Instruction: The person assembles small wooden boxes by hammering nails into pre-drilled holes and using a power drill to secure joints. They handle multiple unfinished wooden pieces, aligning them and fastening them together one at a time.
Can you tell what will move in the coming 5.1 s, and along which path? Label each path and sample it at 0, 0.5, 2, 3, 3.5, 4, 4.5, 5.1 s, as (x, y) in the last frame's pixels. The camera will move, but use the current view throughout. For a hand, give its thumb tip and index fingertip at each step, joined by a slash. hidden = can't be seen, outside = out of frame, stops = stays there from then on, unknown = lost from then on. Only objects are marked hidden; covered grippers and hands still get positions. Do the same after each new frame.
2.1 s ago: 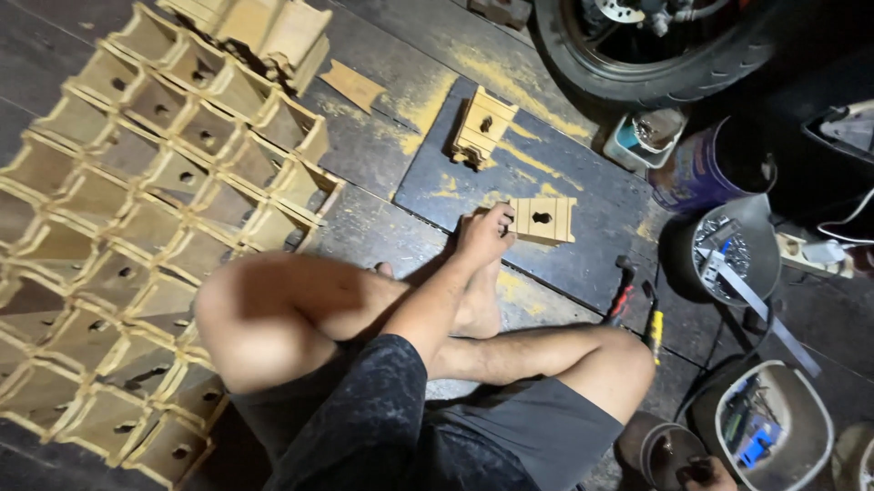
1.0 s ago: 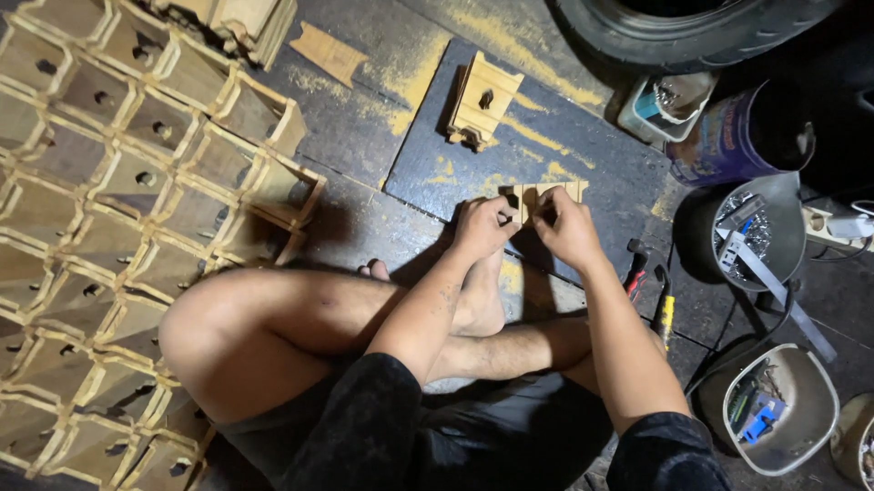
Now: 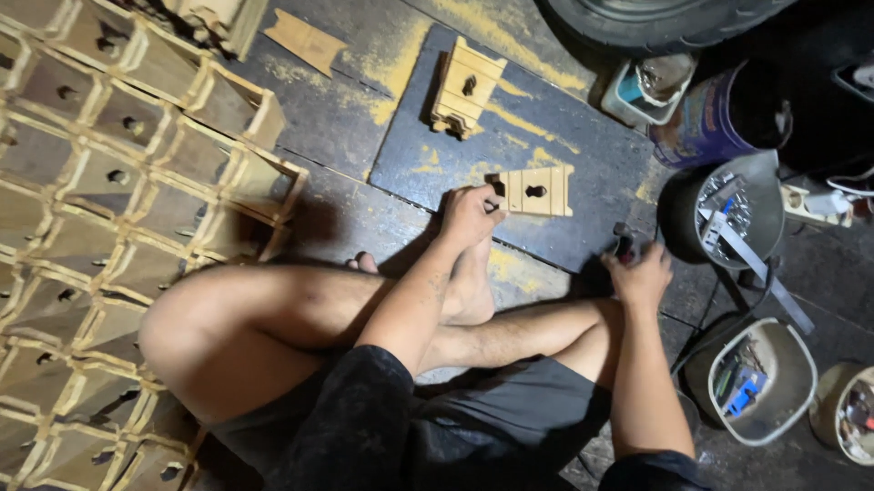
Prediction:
small wooden box: (534, 192) (536, 193) (533, 190) (534, 187) (533, 180) (547, 189) (564, 208) (523, 203)
claw hammer with red and black handle: (627, 250) (623, 247) (560, 225) (562, 232) (554, 221) (653, 266) (642, 281) (642, 281)
left hand: (504, 214)/(501, 204) (508, 219)/(518, 193) (497, 215)/(496, 206) (499, 212)/(497, 207) (490, 202)/(494, 200) (545, 218)/(549, 184) (570, 225)/(543, 159) (487, 107)/(462, 59)
right hand: (606, 255)/(645, 248) (605, 265)/(616, 270) (537, 253)/(553, 232) (549, 261)/(558, 254) (541, 248)/(552, 246) (638, 285)/(664, 259) (542, 242)/(568, 201) (523, 238)/(544, 186)

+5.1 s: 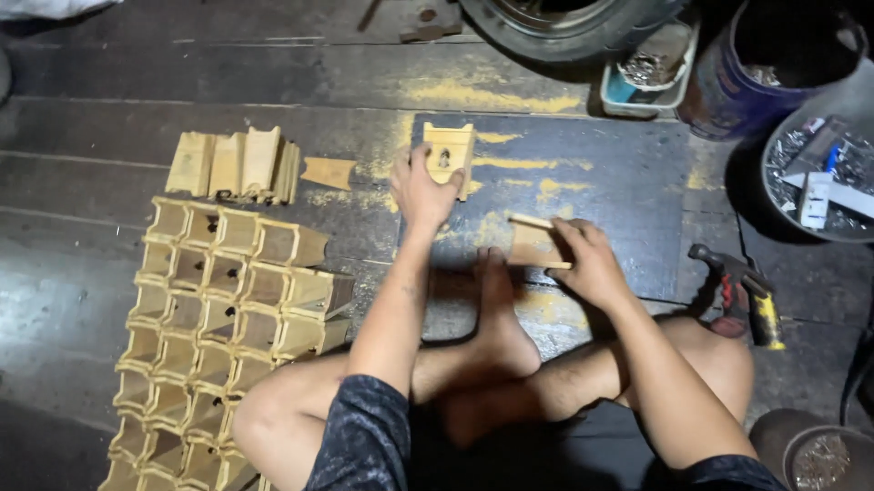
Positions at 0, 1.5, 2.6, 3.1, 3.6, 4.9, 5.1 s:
small wooden box: (538, 243) (553, 263) (546, 251) stops
wooden panel with keyhole cutout: (445, 157) (556, 254) (548, 246) stops
left hand: (464, 173)/(430, 145) (519, 274)/(567, 226) (544, 278)/(559, 216) (549, 275)/(558, 220) (546, 273)/(555, 222) (547, 275)/(557, 229) (548, 277)/(556, 230)
right hand: (552, 276)/(553, 220) (558, 229)/(559, 221) (782, 442)/(783, 433) (798, 441)/(802, 439) (800, 440)/(807, 443) (586, 272)/(583, 267) (572, 267)/(574, 259)

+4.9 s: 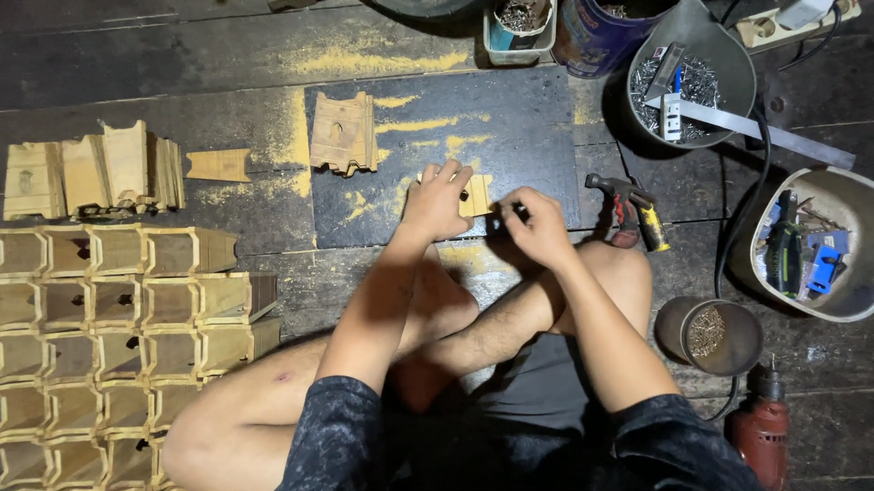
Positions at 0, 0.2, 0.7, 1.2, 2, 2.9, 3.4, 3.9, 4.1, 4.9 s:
claw hammer with red and black handle: (619, 205) (619, 205) (619, 205) (619, 205) (615, 199) (608, 199) (552, 210) (514, 225) (520, 223) (531, 229)
right hand: (503, 210)/(500, 205) (490, 209)/(491, 200) (486, 209)/(488, 205) (483, 213)/(491, 211) (592, 209)/(603, 199) (592, 214)/(621, 182) (527, 243)/(559, 201) (499, 257)/(517, 214) (493, 249)/(517, 215) (515, 252)/(534, 244)

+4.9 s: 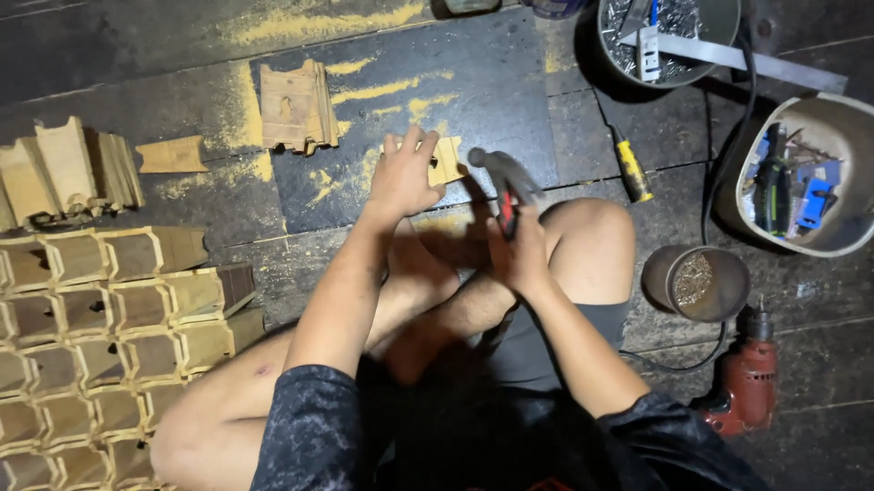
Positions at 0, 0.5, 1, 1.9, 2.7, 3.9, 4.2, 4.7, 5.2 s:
small wooden box: (438, 164) (441, 163) (439, 164) (438, 164) (437, 163) (421, 159) (411, 152) (402, 133) (416, 147)
claw hammer with red and black handle: (505, 194) (508, 191) (479, 199) (503, 196) (476, 194) (535, 173) (517, 184) stops
wooden panel with keyhole cutout: (438, 161) (441, 160) (440, 162) (438, 161) (437, 160) (412, 139) (405, 139) (400, 125) (414, 141)
left hand: (441, 189)/(433, 140) (442, 193)/(435, 138) (442, 192)/(438, 141) (443, 192)/(435, 140) (445, 190)/(437, 139) (426, 177)/(415, 106) (395, 168)/(432, 141) (442, 158)/(398, 123) (395, 191)/(397, 125)
right hand: (490, 219)/(510, 208) (495, 217)/(518, 183) (477, 227)/(476, 197) (496, 221)/(503, 210) (479, 225)/(475, 200) (506, 193)/(533, 163) (571, 197)/(600, 168) (714, 265)/(719, 259) (691, 279)/(694, 269)

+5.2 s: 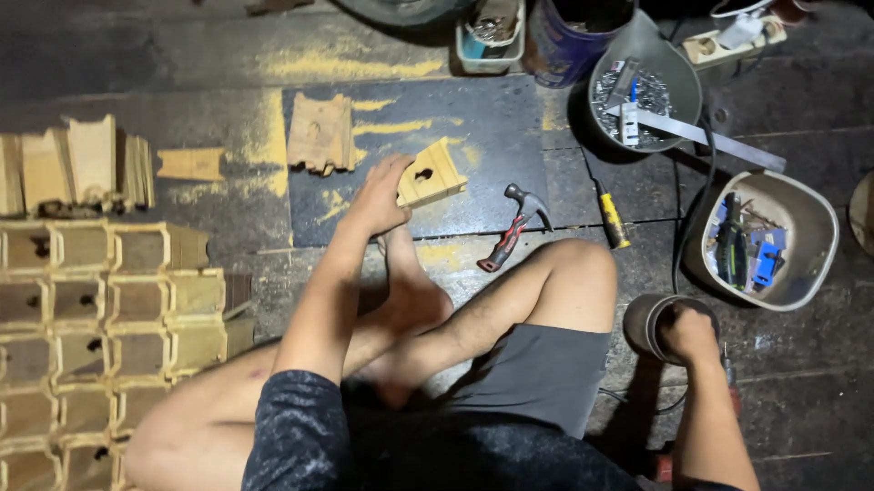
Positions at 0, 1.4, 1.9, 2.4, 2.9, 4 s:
claw hammer with red and black handle: (515, 226) (515, 226) (515, 226) (513, 212) (512, 226) (480, 200)
left hand: (406, 215)/(414, 156) (403, 214)/(401, 174) stops
right hand: (666, 324)/(669, 316) (422, 202)/(405, 177) (414, 205)/(400, 182) (482, 242)/(516, 214) (511, 236)/(518, 229) (479, 229)/(497, 192)

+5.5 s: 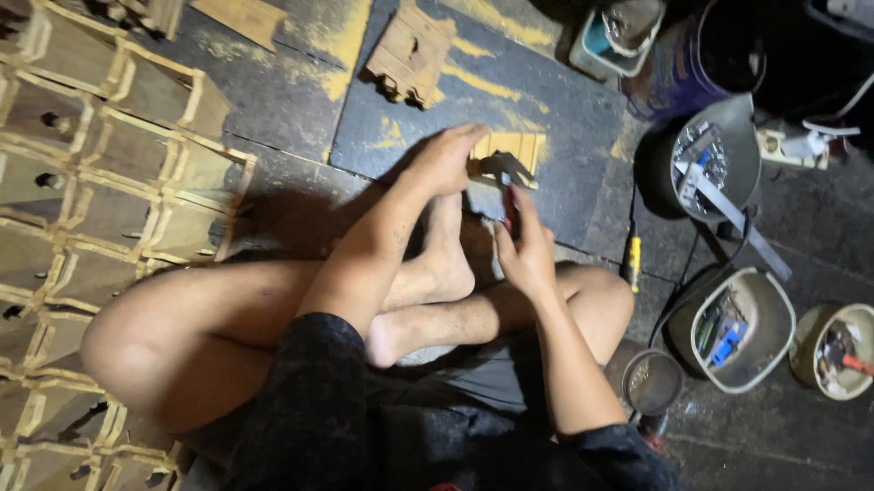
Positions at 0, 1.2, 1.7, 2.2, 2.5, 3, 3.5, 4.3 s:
claw hammer with red and black handle: (507, 188) (509, 189) (509, 194) (567, 214) (577, 208) (583, 218) stops
left hand: (461, 171)/(489, 130) (464, 169)/(489, 128) (461, 172)/(492, 132) (469, 178)/(488, 129) (513, 193)/(525, 127) (514, 191)/(522, 130) (515, 195)/(522, 135) (507, 190)/(515, 138)
right hand: (496, 223)/(511, 179) (498, 232)/(507, 196) (495, 236)/(499, 195) (547, 239)/(581, 207) (563, 212)/(582, 201) (527, 192)/(557, 151) (524, 195)/(556, 154) (682, 342)/(693, 341)

